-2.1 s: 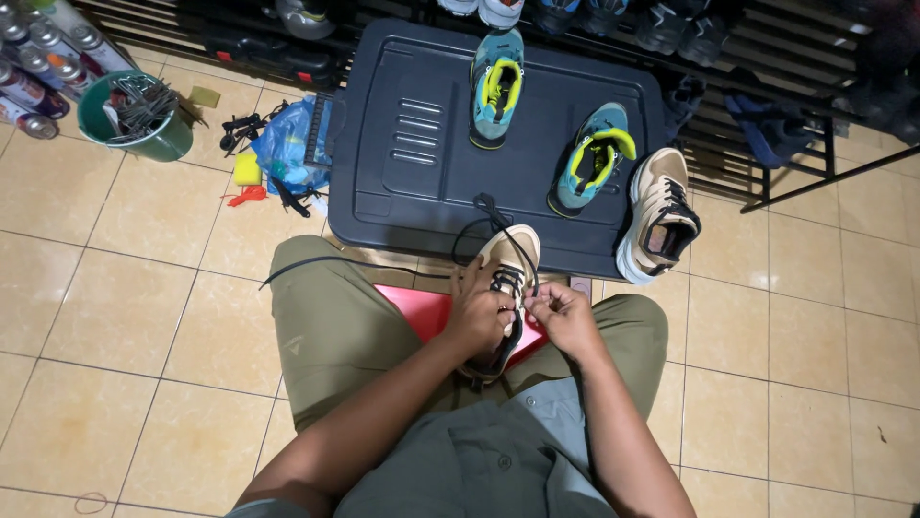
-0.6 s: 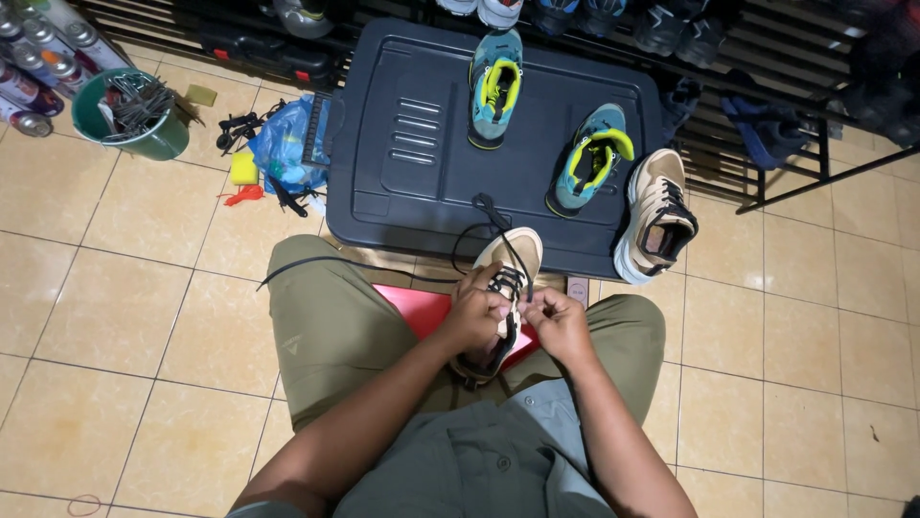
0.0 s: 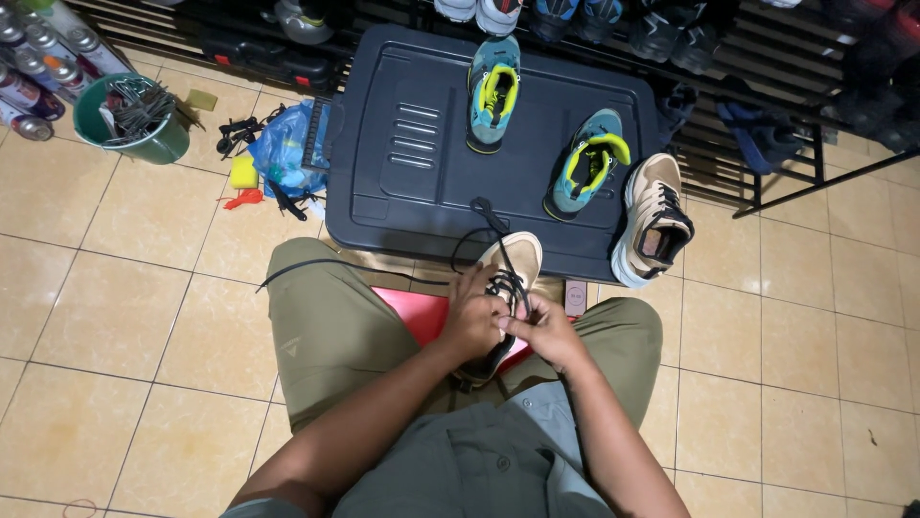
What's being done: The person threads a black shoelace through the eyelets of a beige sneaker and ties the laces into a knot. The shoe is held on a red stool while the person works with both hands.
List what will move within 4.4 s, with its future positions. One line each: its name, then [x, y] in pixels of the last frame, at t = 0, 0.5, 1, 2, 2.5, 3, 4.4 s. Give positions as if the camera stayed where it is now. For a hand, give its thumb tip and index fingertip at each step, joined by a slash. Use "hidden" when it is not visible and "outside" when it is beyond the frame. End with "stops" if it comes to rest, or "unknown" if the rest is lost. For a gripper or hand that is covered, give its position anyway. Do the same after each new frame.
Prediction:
beige sneaker: [502, 299] [490, 308] [482, 309] [500, 309] [499, 310] [501, 309] [493, 315]
black shoelace: [507, 285] [463, 289] [460, 300] [504, 294] stops
left hand: [509, 321]/[507, 316] [307, 261]/[306, 254] [255, 272]/[242, 255] [505, 330]/[493, 333] [503, 331]/[491, 333] [493, 353]/[486, 351] [479, 309]/[489, 300]
right hand: [498, 321]/[513, 314] [503, 321]/[527, 324] [509, 309]/[518, 320] [524, 300]/[523, 307] [522, 303]/[521, 307] stops

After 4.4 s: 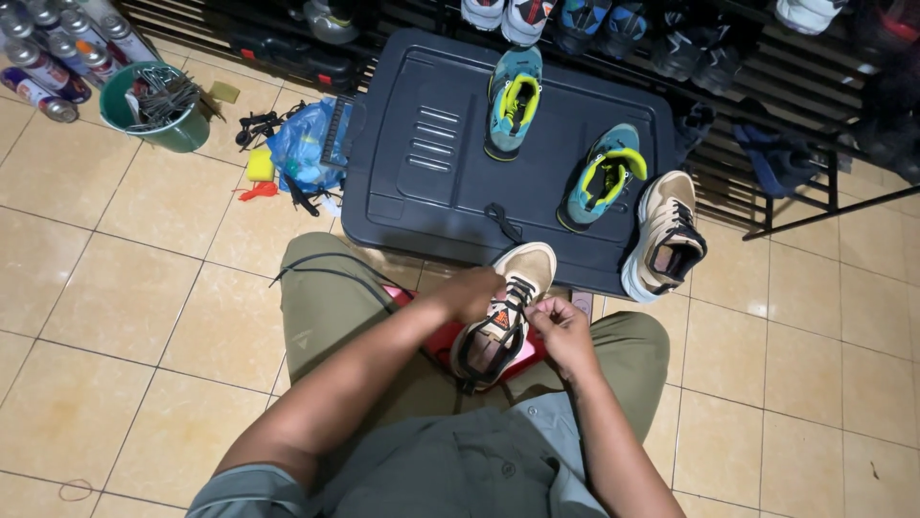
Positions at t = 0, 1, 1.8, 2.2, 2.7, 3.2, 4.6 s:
black shoelace: [515, 298] [517, 295] [522, 310] [532, 308] [558, 297] [507, 285] [491, 284]
left hand: [490, 307]/[500, 299] [488, 306]/[497, 307] [515, 312]/[532, 305] [525, 293]/[529, 291] [539, 295]/[564, 267] [464, 235]/[473, 207] [504, 330]/[485, 308]
right hand: [530, 308]/[535, 311] [529, 309]/[532, 313] [522, 323]/[515, 323] [554, 354]/[542, 361] [570, 319]/[560, 330] [538, 328]/[535, 335] [494, 301]/[493, 296]

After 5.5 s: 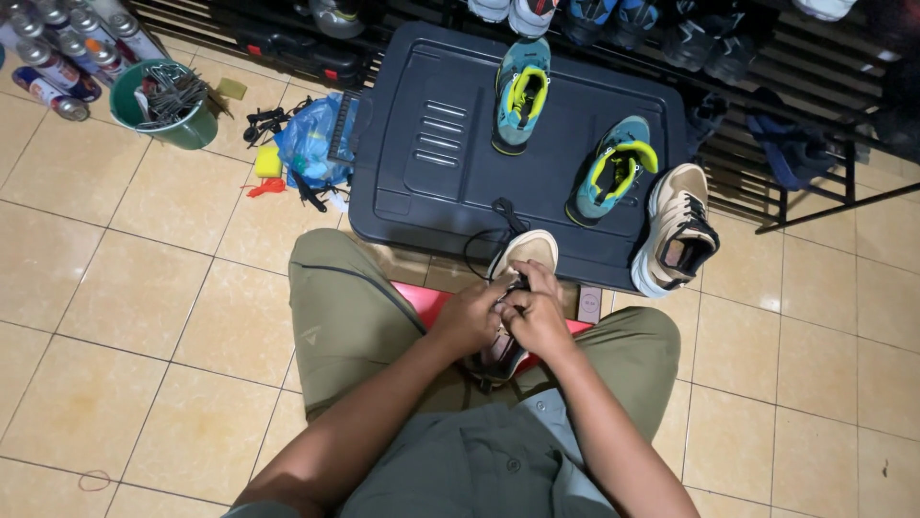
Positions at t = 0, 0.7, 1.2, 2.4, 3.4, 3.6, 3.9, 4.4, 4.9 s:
black shoelace: [507, 286] [542, 308] [527, 296] [549, 312] [519, 287] [518, 286] [518, 289] [517, 289] [528, 302]
left hand: [503, 308]/[507, 288] [497, 316]/[511, 286] [500, 320]/[500, 302] [552, 318]/[554, 312] [526, 322]/[518, 325] [529, 323]/[518, 329] [530, 323]/[518, 331] [529, 329]/[524, 328] [489, 321]/[492, 286]
right hand: [497, 310]/[502, 310] [823, 423]/[820, 403] [589, 320]/[598, 306] [583, 332]/[578, 338] [532, 341]/[535, 333] [538, 337]/[534, 329] [537, 336]/[535, 327] [542, 326]/[539, 328] [749, 361]/[746, 348]

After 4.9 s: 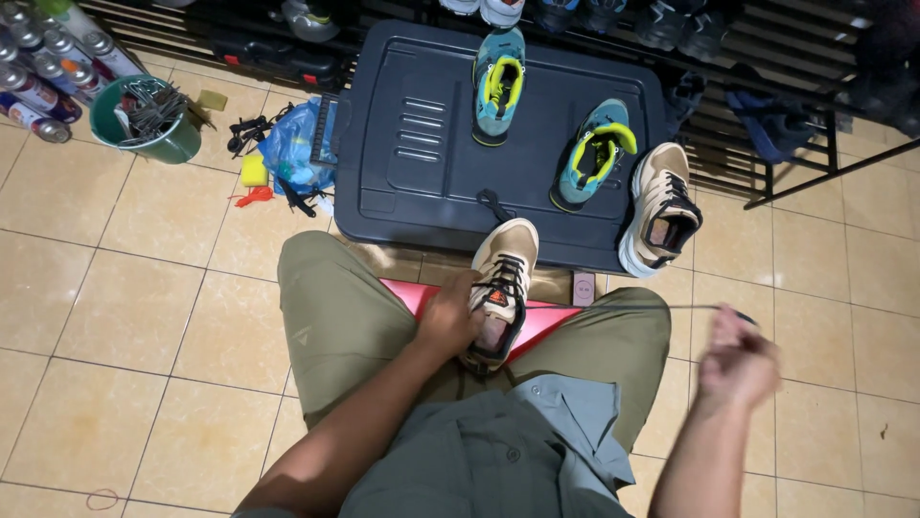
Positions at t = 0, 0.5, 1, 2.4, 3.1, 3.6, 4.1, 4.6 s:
black shoelace: [517, 292] [505, 281] [504, 280] [501, 286] [501, 286] [501, 283] [490, 290] [498, 286]
left hand: [478, 314]/[479, 278] [482, 310]/[479, 300] [479, 311]/[478, 298] [475, 312]/[475, 291] [481, 308]/[481, 300] [482, 311]/[482, 300] [264, 251]/[268, 248] [295, 232]/[278, 226]
right hand: [738, 336]/[734, 323] [596, 301]/[599, 292] [533, 278]/[541, 256] [507, 317]/[504, 318] [500, 315]/[499, 312] [497, 313]/[492, 306] [506, 311]/[509, 296] [498, 329]/[505, 325]

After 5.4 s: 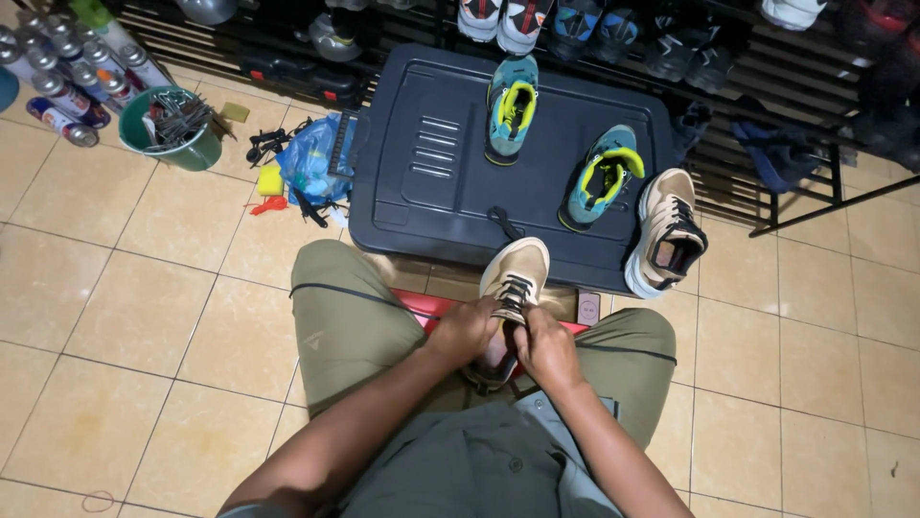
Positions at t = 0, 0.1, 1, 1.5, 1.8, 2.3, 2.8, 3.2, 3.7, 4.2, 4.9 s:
black shoelace: [512, 294] [512, 294] [540, 288] [526, 299] [537, 296] [523, 303] [524, 299] [515, 308] [521, 308] stops
left hand: [499, 318]/[497, 309] [500, 317]/[497, 307] [541, 297]/[527, 304] [535, 294]/[534, 303] [526, 304]/[527, 296] [523, 299]/[530, 291] [534, 289]/[531, 301] [445, 286]/[440, 293] [492, 322]/[499, 295] [514, 329]/[527, 319] [518, 321]/[518, 314]
right hand: [519, 327]/[524, 315] [519, 330]/[523, 314] [553, 286]/[554, 274] [545, 305]/[552, 300] [608, 297]/[603, 302] [513, 332]/[523, 314] [531, 317]/[527, 298] [639, 332]/[640, 339] [581, 341]/[598, 308] [533, 334]/[536, 337] [625, 350]/[618, 340]

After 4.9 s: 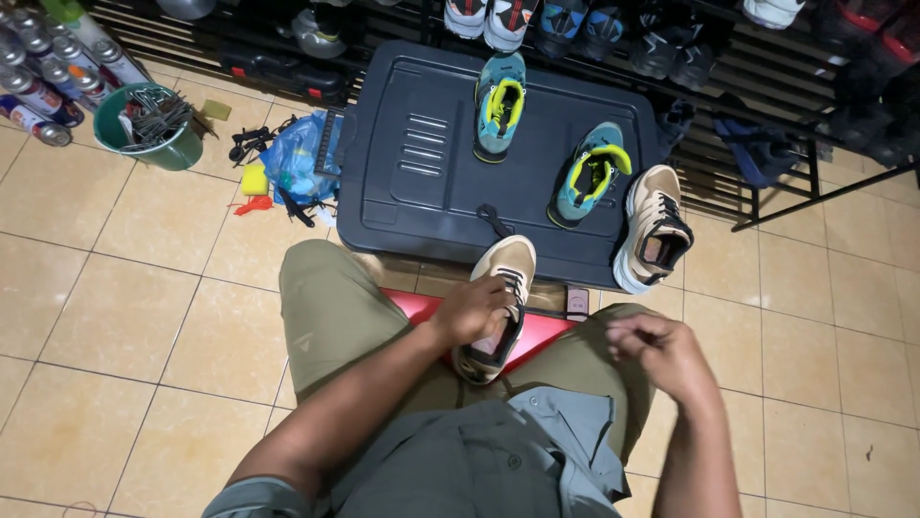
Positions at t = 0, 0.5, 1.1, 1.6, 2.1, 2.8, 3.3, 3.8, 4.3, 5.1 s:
left hand: [508, 312]/[508, 305] [511, 312]/[510, 310] [510, 312]/[508, 310] [511, 313]/[510, 310] [511, 314]/[507, 311] [510, 312]/[506, 313] [502, 312]/[507, 293] [474, 304]/[481, 301] [488, 318]/[486, 312] [494, 333]/[471, 308]
right hand: [614, 338]/[607, 329] [506, 352]/[502, 349] [518, 371]/[512, 349] [505, 348]/[505, 349] [510, 328]/[525, 327] [519, 329]/[528, 304] [508, 321]/[521, 307] [505, 322]/[511, 316] [505, 320]/[515, 317] [502, 312]/[523, 312]

